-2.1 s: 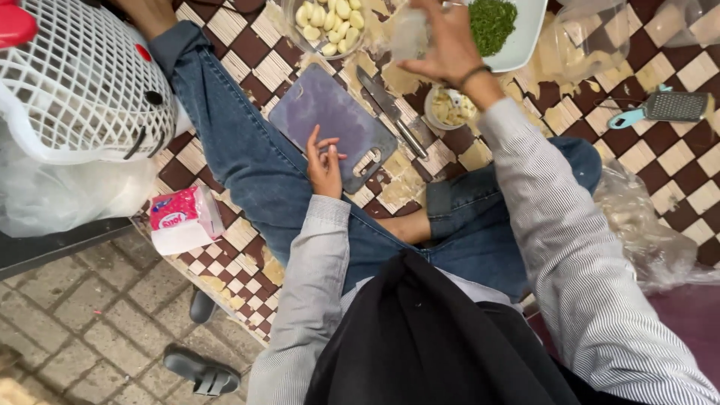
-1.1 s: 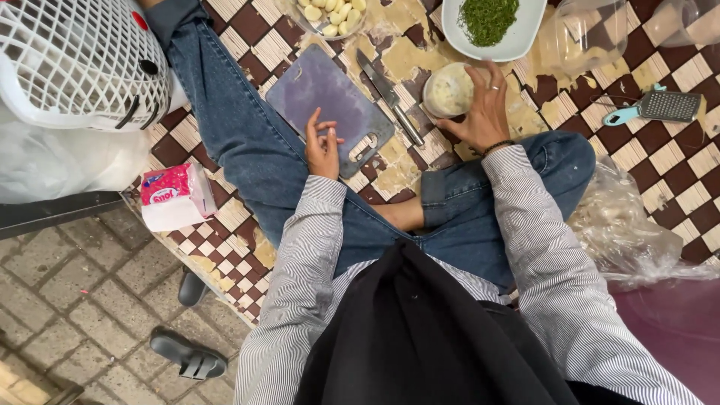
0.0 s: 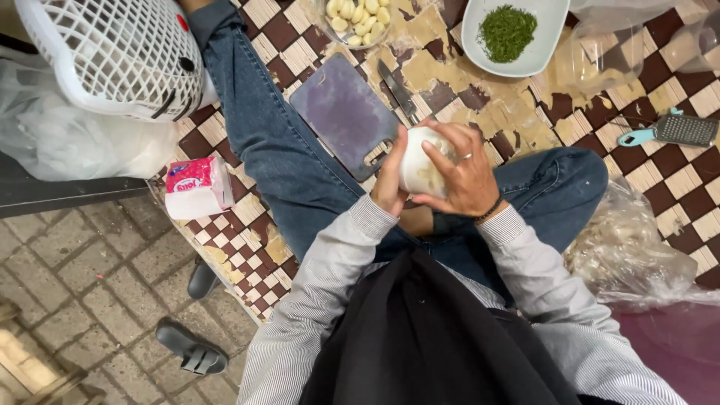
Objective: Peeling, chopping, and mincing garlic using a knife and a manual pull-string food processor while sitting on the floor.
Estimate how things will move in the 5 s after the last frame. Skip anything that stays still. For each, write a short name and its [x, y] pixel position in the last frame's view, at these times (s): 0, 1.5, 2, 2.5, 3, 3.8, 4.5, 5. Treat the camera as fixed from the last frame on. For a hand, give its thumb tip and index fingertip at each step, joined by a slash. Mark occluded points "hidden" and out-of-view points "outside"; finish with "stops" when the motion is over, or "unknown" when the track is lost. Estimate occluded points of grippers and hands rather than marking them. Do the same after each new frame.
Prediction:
white pull-string chopper lid with blades: [420, 163] [388, 194] [397, 203] [419, 236] [427, 233] [432, 225] [430, 256] [426, 284]
clear plastic chopper cup: [436, 162] [381, 180] [394, 189] hidden hidden hidden hidden hidden
left hand: [396, 128]/[431, 117] [414, 219]/[353, 168] [422, 229]/[374, 182] [432, 244]/[424, 189] [444, 249]/[443, 197] [440, 243]/[440, 190] [439, 278]/[450, 230] [422, 308]/[438, 260]
right hand: [409, 201]/[418, 143] [416, 196]/[419, 172] [411, 213]/[427, 186] [432, 241]/[431, 226] [455, 207]/[452, 195] [438, 183]/[447, 174] [492, 99]/[482, 93] [522, 70]/[523, 76]

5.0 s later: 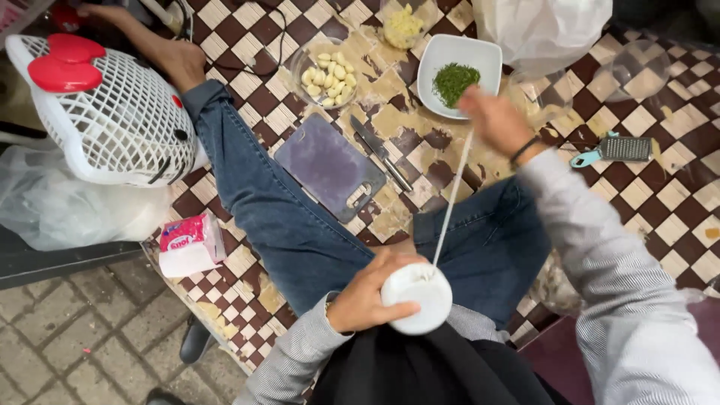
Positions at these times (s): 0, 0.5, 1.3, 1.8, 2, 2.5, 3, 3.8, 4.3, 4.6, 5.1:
white pull-string chopper lid with blades: [416, 298] [420, 305] [397, 251] [399, 258] [418, 303] [417, 286] [409, 270] [413, 283] [416, 296] [422, 301] [420, 291]
left hand: [409, 304]/[418, 259] [410, 308]/[421, 263] [400, 263]/[400, 230] [399, 274]/[398, 237] [411, 318]/[420, 268] [414, 289]/[414, 240] [411, 285]/[408, 234] [401, 286]/[404, 245] [408, 296]/[410, 257] [412, 313]/[419, 264] [406, 300]/[414, 254]
right hand: [460, 107]/[463, 112] [458, 115]/[458, 110] [407, 197]/[404, 189] [400, 196]/[400, 191] [439, 123]/[438, 118] [424, 131]/[421, 127] [421, 134]/[414, 142] [431, 144]/[431, 142] [438, 135]/[436, 129] [440, 113]/[437, 111] [433, 120]/[431, 121]

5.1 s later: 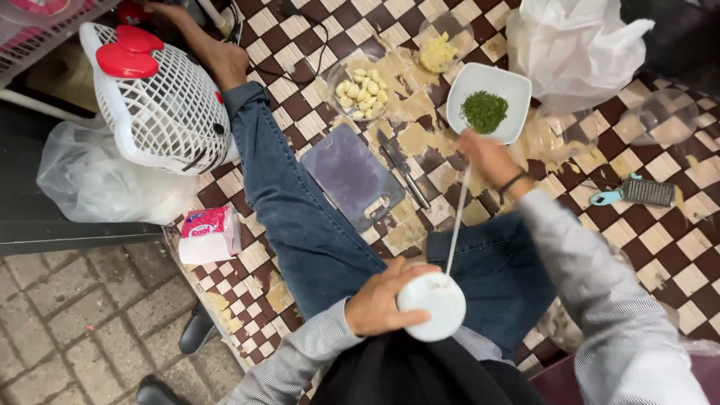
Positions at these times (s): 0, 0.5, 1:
white pull-string chopper lid with blades: [432, 306] [429, 306] [435, 279]
left hand: [419, 310]/[432, 265] [420, 311]/[432, 268] [437, 338]/[451, 296]

